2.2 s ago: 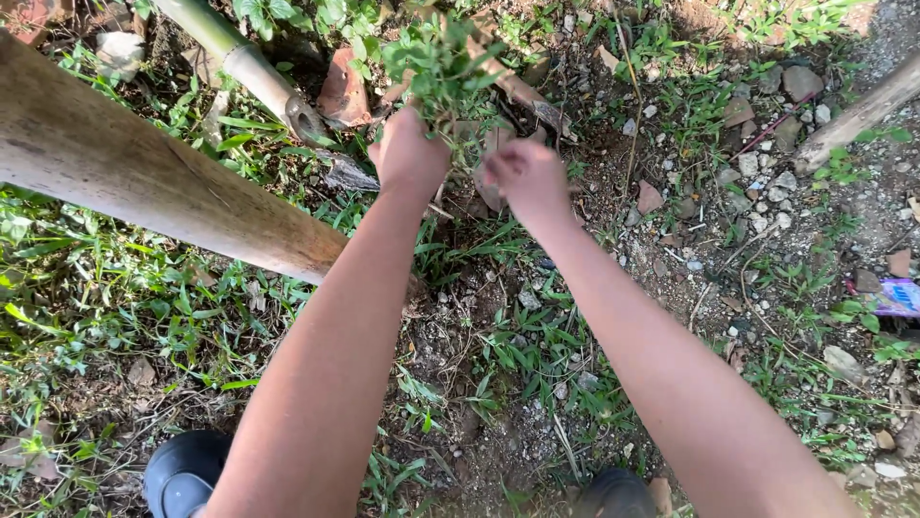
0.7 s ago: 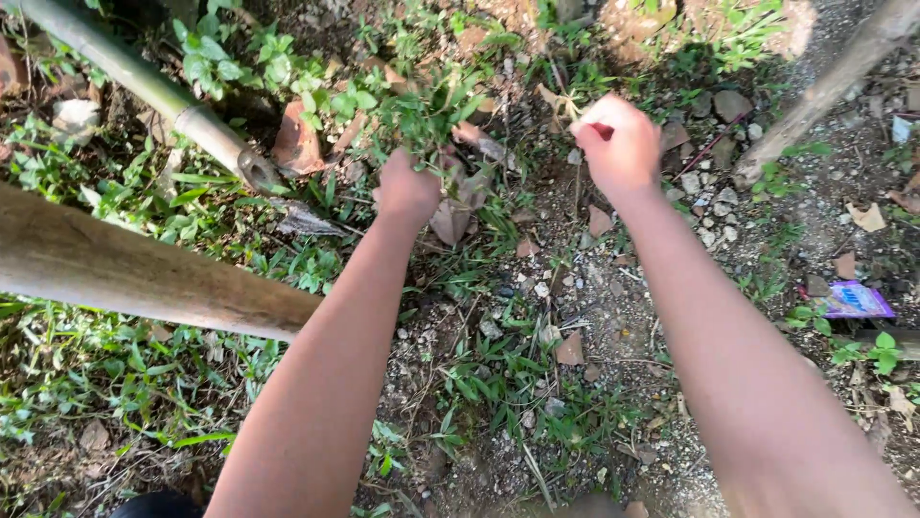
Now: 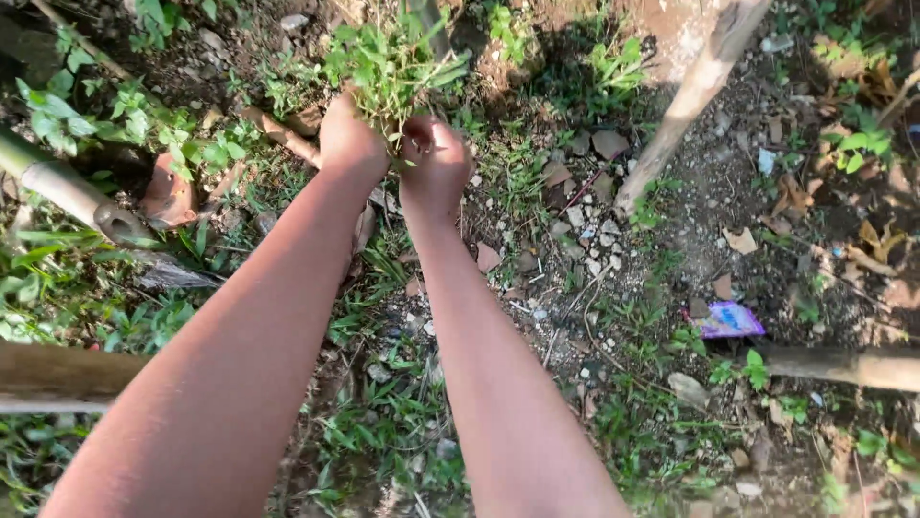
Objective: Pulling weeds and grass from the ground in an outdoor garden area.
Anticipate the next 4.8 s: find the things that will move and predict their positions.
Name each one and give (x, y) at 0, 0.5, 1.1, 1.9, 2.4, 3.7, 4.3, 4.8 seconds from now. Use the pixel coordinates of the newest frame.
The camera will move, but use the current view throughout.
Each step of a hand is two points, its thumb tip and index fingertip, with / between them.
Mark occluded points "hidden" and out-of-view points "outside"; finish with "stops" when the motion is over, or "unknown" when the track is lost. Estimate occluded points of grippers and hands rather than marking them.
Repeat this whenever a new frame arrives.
large bunch of leafy green weeds: (385, 69) (366, 74) (398, 47) (408, 100) (396, 101) (430, 52) (423, 81) (423, 54)
left hand: (372, 130)/(365, 95) (356, 147)/(360, 128) (379, 106)/(378, 69) (419, 135)/(396, 130) (406, 148)/(395, 126) (416, 81)/(420, 63) (430, 123)/(412, 104) (452, 96)/(422, 77)
right hand: (405, 133)/(407, 124) (427, 93)/(419, 78) (515, 145)/(504, 119) (480, 132)/(485, 113) (484, 122)/(491, 117) (498, 117)/(493, 102) (496, 106)/(501, 108) (467, 63)/(464, 62)

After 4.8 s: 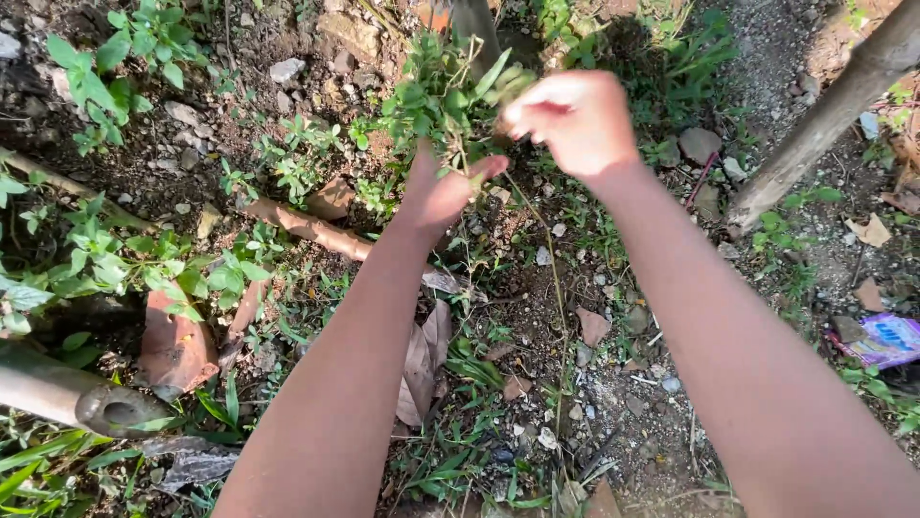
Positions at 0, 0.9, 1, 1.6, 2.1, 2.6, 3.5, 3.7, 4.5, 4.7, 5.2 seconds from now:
large bunch of leafy green weeds: (443, 101) (373, 113) (369, 113) (383, 114) (374, 110) (331, 119) (312, 113) (316, 114) (322, 103) (322, 92) (324, 106)
left hand: (495, 153)/(440, 124) (397, 171)/(381, 152) (398, 169)/(380, 156) (411, 173)/(389, 161) (405, 178)/(382, 159) (368, 171)/(350, 159) (351, 172)/(323, 161) (354, 171)/(328, 162) (364, 163)/(339, 146) (356, 152)/(331, 136) (356, 162)/(338, 153)
right hand: (515, 112)/(511, 110) (494, 109)/(506, 104) (496, 103)/(508, 104) (499, 114)/(510, 106) (490, 148)/(485, 146) (470, 143)/(465, 144) (473, 142)/(464, 135) (477, 153)/(464, 139) (501, 83)/(495, 83) (482, 95)/(467, 97) (442, 116)/(434, 104)

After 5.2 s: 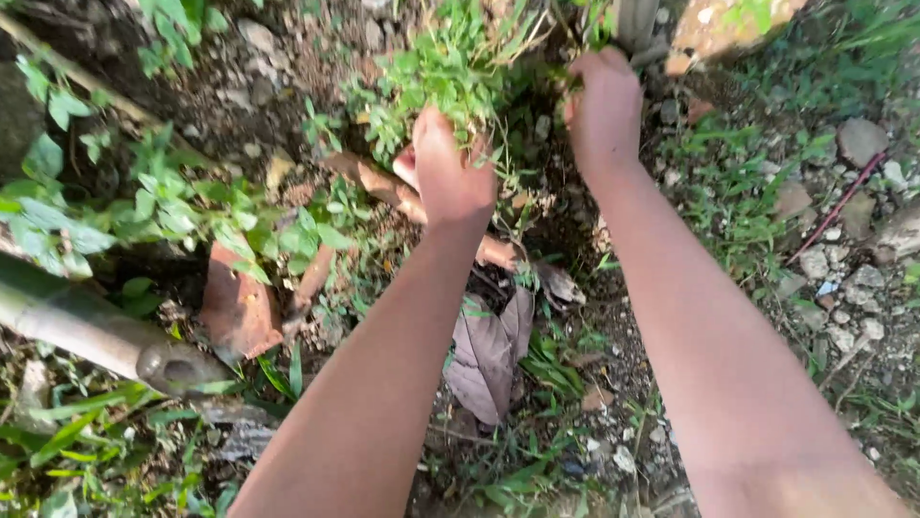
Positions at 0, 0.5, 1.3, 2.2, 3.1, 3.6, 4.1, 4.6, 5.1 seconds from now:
large bunch of leafy green weeds: (451, 69) (451, 77) (437, 77) (572, 88) outside (914, 272) outside stops
small grass tuft: hidden hidden hidden hidden (916, 327) (916, 327) (916, 327) (905, 287) outside
left hand: (474, 142)/(456, 128) (481, 140)/(460, 128) (463, 166)/(436, 142) (582, 138)/(545, 117) (821, 260)/(827, 222) (742, 257)/(784, 198) (739, 256)/(755, 250) (784, 244)/(794, 236) outside
right hand: (578, 96)/(574, 80) (583, 41)/(579, 6) (552, 32)/(556, 14) (614, 148)/(612, 145) outside (846, 316)/(914, 290) (808, 288)/(833, 252) (770, 267)/(802, 251) outside

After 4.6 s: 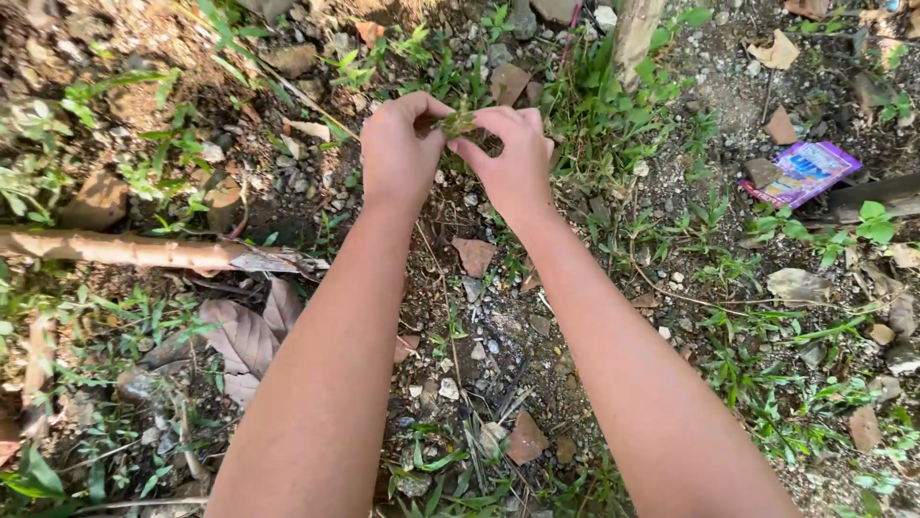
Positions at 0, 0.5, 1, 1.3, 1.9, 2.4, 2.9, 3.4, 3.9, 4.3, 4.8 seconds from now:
small grass tuft: (457, 122) (586, 72) hidden hidden hidden hidden hidden hidden hidden hidden hidden
left hand: (445, 126)/(446, 115) (579, 99)/(567, 63) (439, 181)/(432, 121) (443, 166)/(438, 141) (439, 163)/(438, 163) (445, 155)/(438, 153) (442, 176)/(436, 186) (452, 189)/(429, 192) (483, 150)/(472, 140) (401, 148)/(409, 121) (370, 102)/(334, 50)
right hand: (451, 151)/(463, 125) (570, 91)/(567, 85) (582, 132)/(604, 97) (460, 181)/(460, 137) (483, 148)/(470, 128) (470, 163)/(478, 143) (472, 179)/(472, 179) (481, 213)/(487, 220) (500, 113)/(488, 133) (616, 136)/(625, 96) (551, 105)/(538, 48)

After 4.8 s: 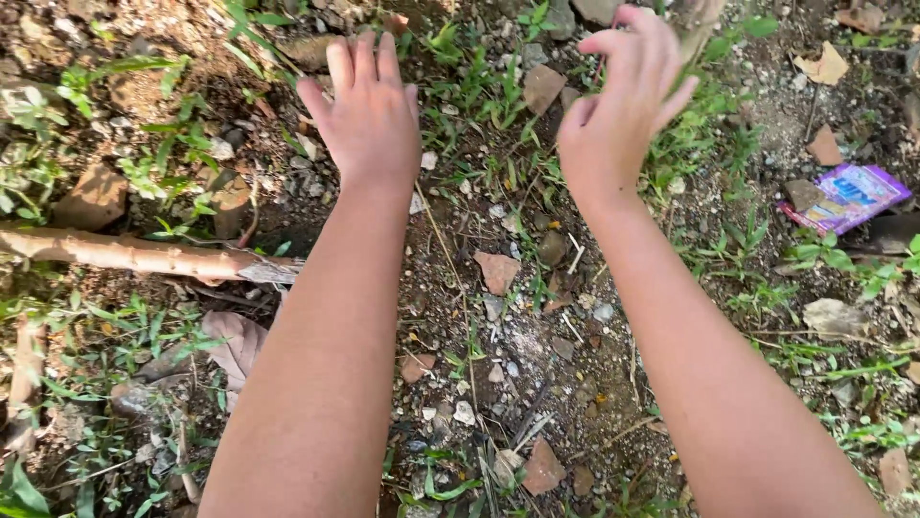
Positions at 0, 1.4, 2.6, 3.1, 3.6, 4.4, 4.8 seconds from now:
left hand: (410, 92)/(377, 35) (410, 122)/(403, 125) (378, 146)/(374, 145) (227, 90)/(236, 95) (365, 50)/(345, 74) (292, 53)/(293, 53) (297, 59)/(275, 60)
right hand: (607, 107)/(603, 45) outside/(391, 13) (367, 17)/(384, 22) (387, 24)/(391, 23) (369, 53)/(364, 51) (423, 117)/(425, 106) (418, 119)/(424, 115)

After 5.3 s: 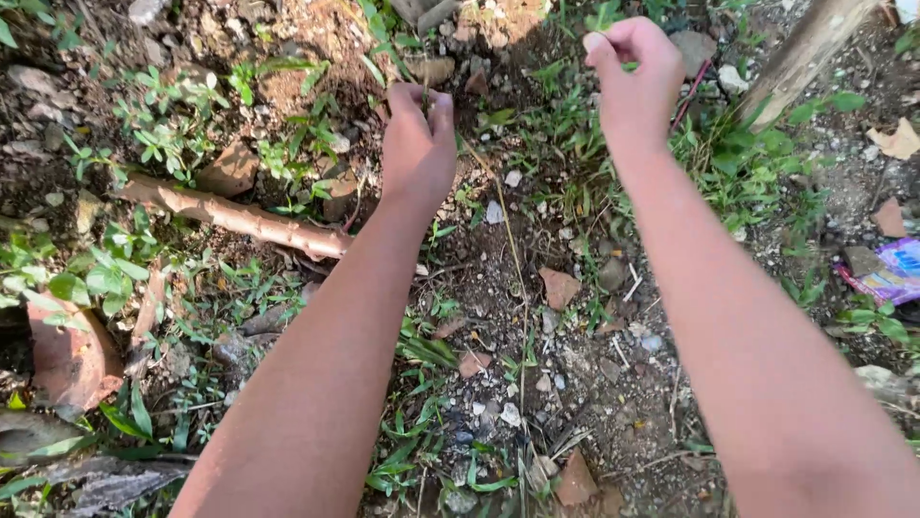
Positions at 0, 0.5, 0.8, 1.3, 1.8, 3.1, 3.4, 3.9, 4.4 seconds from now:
small bunch of grass and weed sprigs: hidden (481, 91) (465, 101) (479, 102) (476, 99) (500, 87) (492, 99) (488, 101) (563, 82)
left hand: (441, 95)/(414, 94) (497, 101)/(498, 129) (465, 120)/(447, 102) (476, 119)/(468, 102) (472, 117)/(457, 103) (485, 122)/(476, 76) (479, 134)/(471, 92) (480, 135)/(469, 105) (555, 151)/(515, 42)
right hand: (591, 47)/(593, 54) (559, 92)/(545, 77) (571, 118)/(564, 93) (552, 112)/(561, 108) (566, 117)/(577, 119) (544, 137)/(576, 110) (553, 135)/(563, 137) (565, 141)/(565, 162) (560, 107)/(548, 133)

